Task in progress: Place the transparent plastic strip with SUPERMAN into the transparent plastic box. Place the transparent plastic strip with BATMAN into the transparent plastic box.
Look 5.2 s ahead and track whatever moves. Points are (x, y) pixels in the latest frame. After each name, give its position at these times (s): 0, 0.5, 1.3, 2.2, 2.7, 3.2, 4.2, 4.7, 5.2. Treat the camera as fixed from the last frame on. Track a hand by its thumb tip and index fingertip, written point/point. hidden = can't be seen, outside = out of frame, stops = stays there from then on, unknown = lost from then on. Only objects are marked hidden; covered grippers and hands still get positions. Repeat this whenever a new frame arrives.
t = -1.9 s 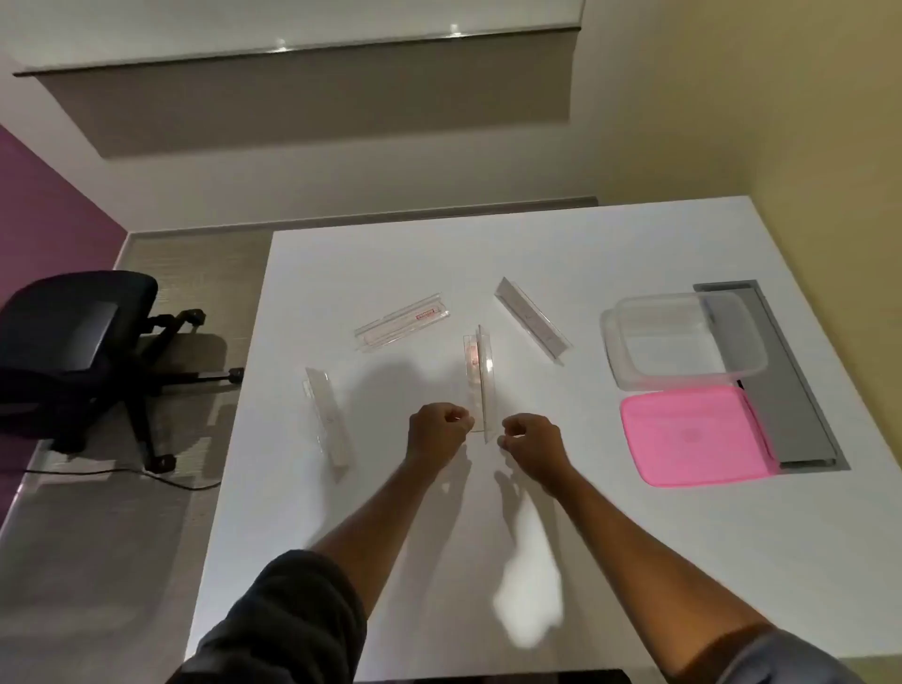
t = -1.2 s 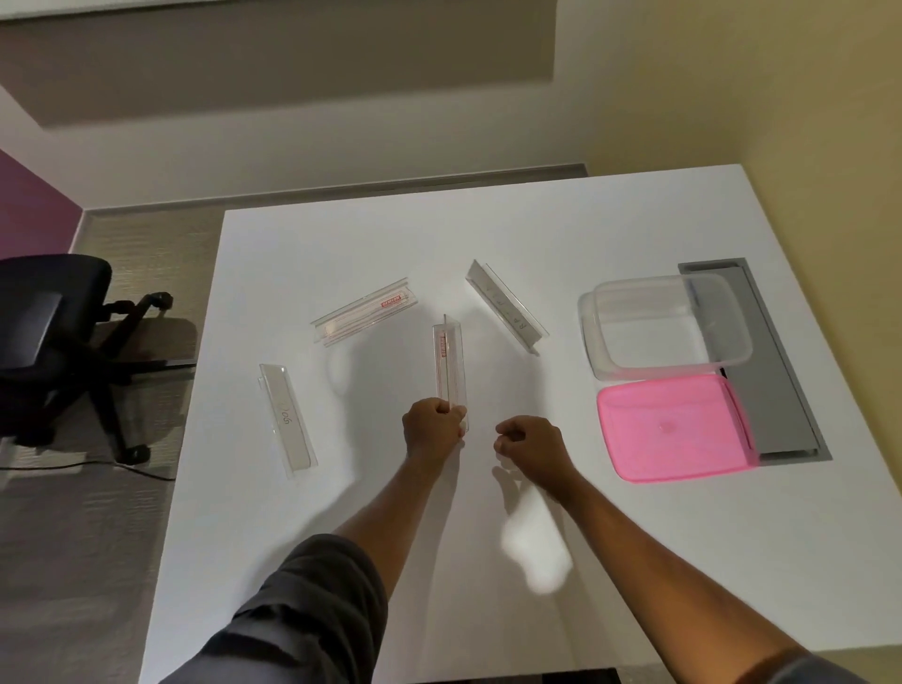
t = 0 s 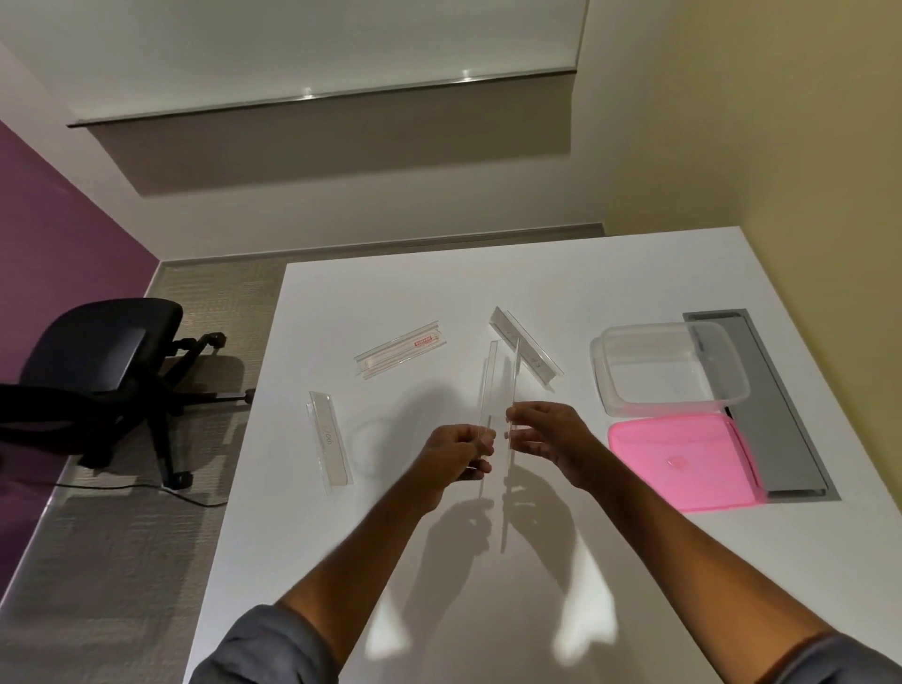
transparent SUPERMAN strip: (500, 409) (512, 410) (545, 426) (674, 370) (677, 353) (663, 361) (653, 360) stops
left hand: (495, 435)/(493, 440) (504, 454)/(489, 433) (520, 467)/(520, 432) (618, 396)/(627, 358) (619, 346)/(629, 346) (614, 352)/(618, 359) (610, 325)/(612, 321) (535, 398)/(531, 395) (511, 402)/(515, 396)
right hand: (507, 413)/(506, 417) (507, 417)/(527, 400) (602, 443)/(577, 404) (730, 393)/(711, 359) (722, 368)/(710, 343) (709, 353)/(698, 355) (684, 352)/(684, 332) (565, 379)/(569, 363) (551, 373)/(555, 374)

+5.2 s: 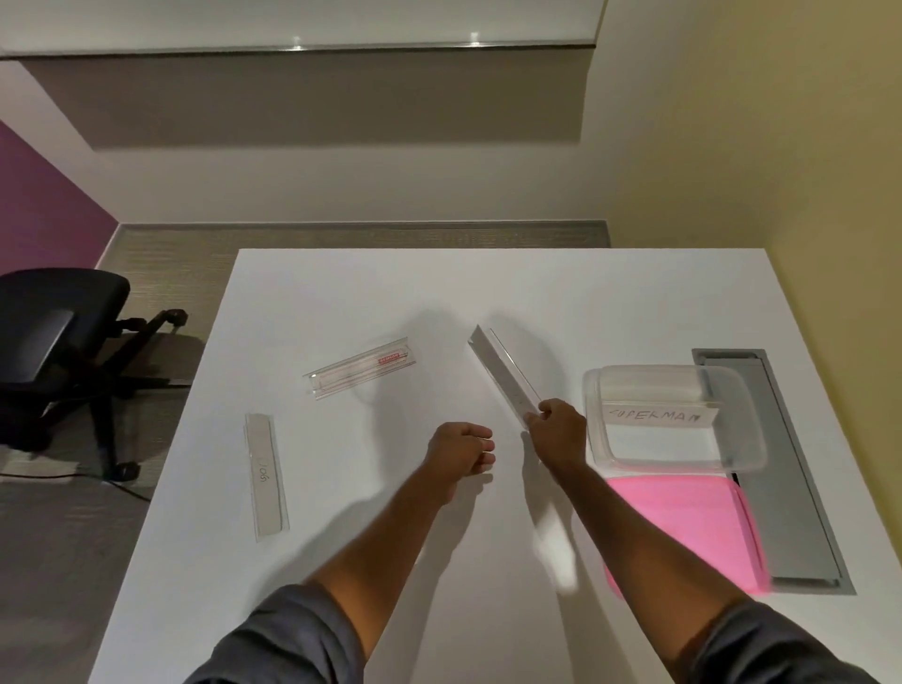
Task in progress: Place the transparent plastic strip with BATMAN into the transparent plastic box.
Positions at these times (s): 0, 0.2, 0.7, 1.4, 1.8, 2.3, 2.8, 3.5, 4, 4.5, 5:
transparent BATMAN strip: (506, 374) (504, 375) (491, 375) (485, 366) (538, 398) (623, 443) (679, 451) (670, 432) (657, 444) (658, 447) (668, 445)
left hand: (482, 450)/(487, 440) (475, 445)/(480, 436) (491, 413)/(493, 416) (495, 432)/(473, 400) (496, 459)/(502, 408) (561, 463)/(589, 423) (635, 465)/(651, 410) (621, 436)/(635, 414) (612, 441)/(622, 426) (618, 427)/(622, 427) (620, 396)/(624, 383)
right hand: (533, 417)/(537, 416) (532, 414)/(527, 420) (510, 422)/(507, 417) (515, 451)/(518, 432) (612, 429)/(619, 371) (675, 476)/(657, 416) (745, 470)/(720, 417) (728, 452)/(709, 412) (720, 446)/(694, 424) (718, 443)/(693, 428) (707, 433)/(692, 408)

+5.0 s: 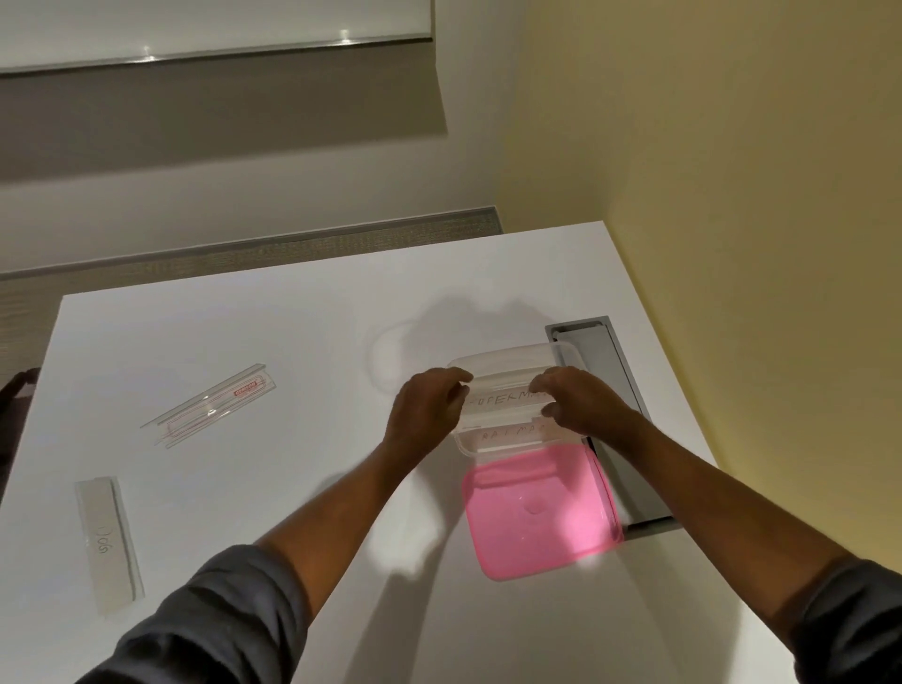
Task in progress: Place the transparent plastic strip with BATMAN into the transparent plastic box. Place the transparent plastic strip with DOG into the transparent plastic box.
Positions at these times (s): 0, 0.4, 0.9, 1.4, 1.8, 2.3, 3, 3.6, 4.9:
transparent DOG strip: (109, 543) (109, 543) (109, 543) (104, 540) (100, 531) (139, 498) (265, 508) (406, 458) (514, 426)
left hand: (456, 390)/(460, 376) (309, 460)/(321, 448) (85, 583)/(90, 568) (87, 603)/(90, 597) (95, 593)/(97, 585) (136, 571)/(143, 554) (203, 551)/(221, 490) (361, 493)/(367, 445) (470, 435)/(470, 416)
right hand: (547, 407)/(534, 386) (434, 437)/(435, 439) (197, 549)/(207, 536) (124, 585)/(131, 576) (92, 576)/(125, 565) (104, 563)/(135, 531) (301, 543)/(297, 500) (456, 482)/(438, 436) (561, 433)/(536, 401)

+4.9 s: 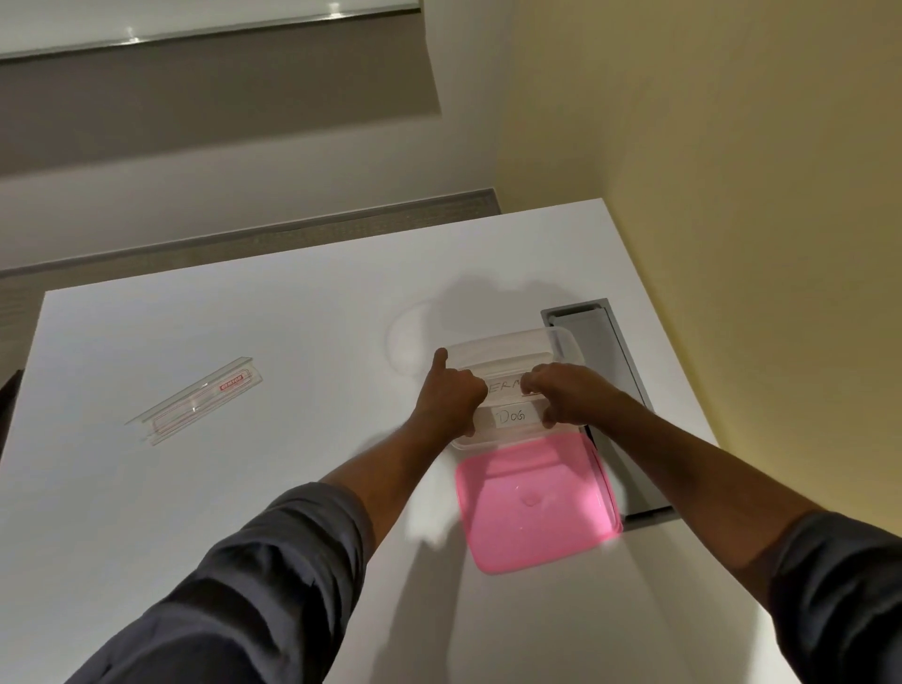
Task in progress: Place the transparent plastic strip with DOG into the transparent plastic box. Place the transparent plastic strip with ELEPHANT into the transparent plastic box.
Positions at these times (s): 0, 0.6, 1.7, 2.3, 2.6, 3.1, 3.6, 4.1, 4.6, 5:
transparent ELEPHANT strip: (199, 399) (199, 399) (199, 399) (193, 401) (197, 399) (193, 383) (192, 380) (180, 390) (187, 385) (224, 425)
left hand: (461, 426)/(461, 406) (463, 432)/(467, 398) (153, 427)/(172, 426) (98, 419)/(100, 440) (128, 420)/(128, 431) (124, 419)/(131, 422) (155, 399)/(168, 412) (154, 377)/(181, 394) (139, 397)/(172, 397) (176, 418)/(203, 420)
right hand: (556, 423)/(531, 389) (554, 414)/(529, 389) (296, 389)/(296, 384) (218, 386)/(236, 353) (221, 383)/(243, 358) (230, 365)/(235, 366) (199, 398)/(205, 389) (160, 437)/(159, 423) (238, 393)/(242, 365) (283, 429)/(245, 358)

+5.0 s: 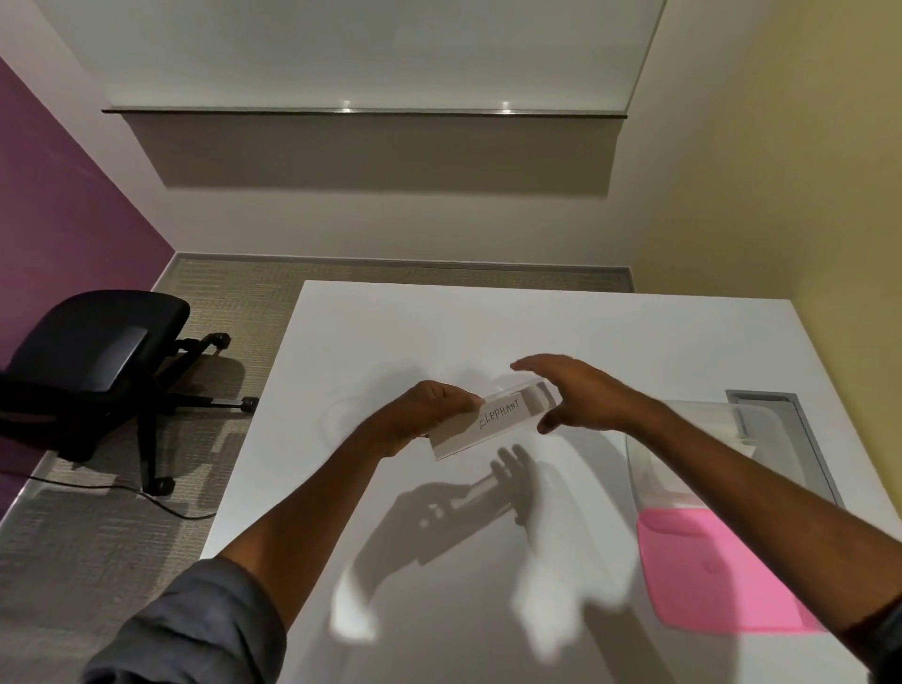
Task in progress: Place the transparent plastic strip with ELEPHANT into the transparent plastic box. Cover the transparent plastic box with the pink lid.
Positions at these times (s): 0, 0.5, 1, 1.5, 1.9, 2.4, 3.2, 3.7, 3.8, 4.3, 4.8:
transparent ELEPHANT strip: (492, 416) (550, 431) (668, 428) (735, 422) (720, 435) (705, 445) stops
pink plastic lid: (720, 570) (720, 570) (720, 570) (720, 570) (720, 570) (720, 570) (720, 570) (725, 570) (729, 571) (776, 594) (811, 533)
left hand: (476, 400)/(485, 407) (544, 431)/(537, 422) (623, 451)/(627, 415) (682, 436)/(685, 409) (663, 432)/(668, 425) (654, 432)/(661, 432) (642, 404)/(649, 401) (641, 549)/(645, 541) (647, 556)/(655, 548) (669, 568)/(698, 545) (724, 512)/(742, 502)
right hand: (543, 432)/(519, 367) (605, 460)/(580, 418) (706, 462)/(680, 415) (776, 453)/(761, 413) (770, 444)/(748, 429) (755, 448)/(733, 436) (823, 456)/(829, 443) (792, 560)/(802, 569) (793, 562)/(802, 570) (869, 604)/(854, 591) outside/(888, 564)

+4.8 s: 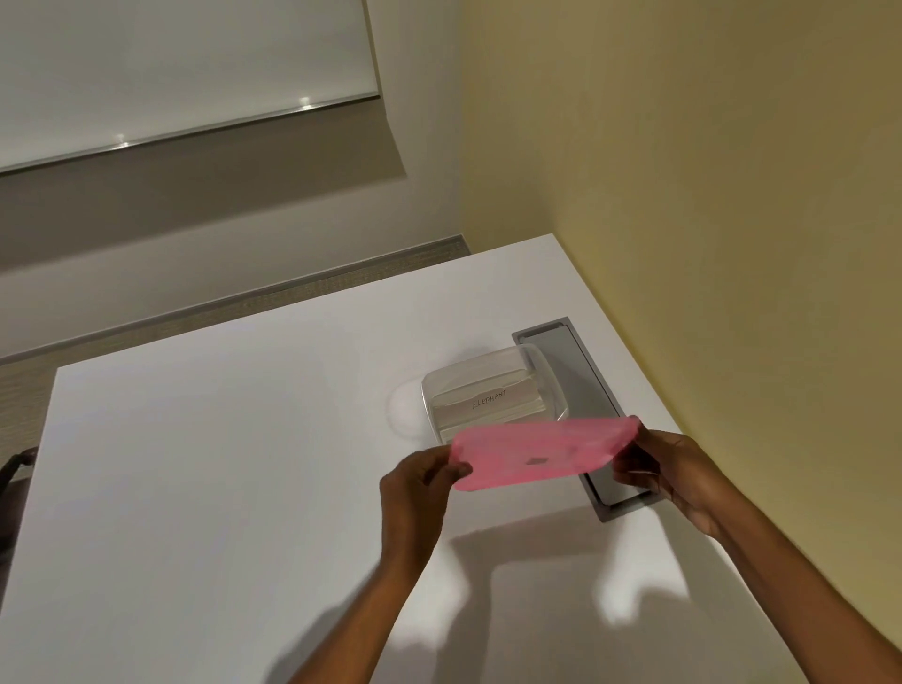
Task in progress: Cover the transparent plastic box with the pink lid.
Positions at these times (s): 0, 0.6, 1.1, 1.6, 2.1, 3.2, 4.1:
pink plastic lid: (540, 453) (503, 401) (495, 400) stops
left hand: (463, 467)/(466, 454) (440, 431)/(435, 412) (432, 424)/(425, 407) (423, 381)/(422, 376) (423, 399)/(426, 372) (425, 399)/(430, 378) (474, 392)/(445, 367)
right hand: (629, 425)/(614, 449) (573, 387)/(571, 381) (557, 385)/(558, 378) (554, 381)/(555, 379) (551, 379)/(548, 367) (529, 347)/(541, 354) (501, 390)/(519, 342)

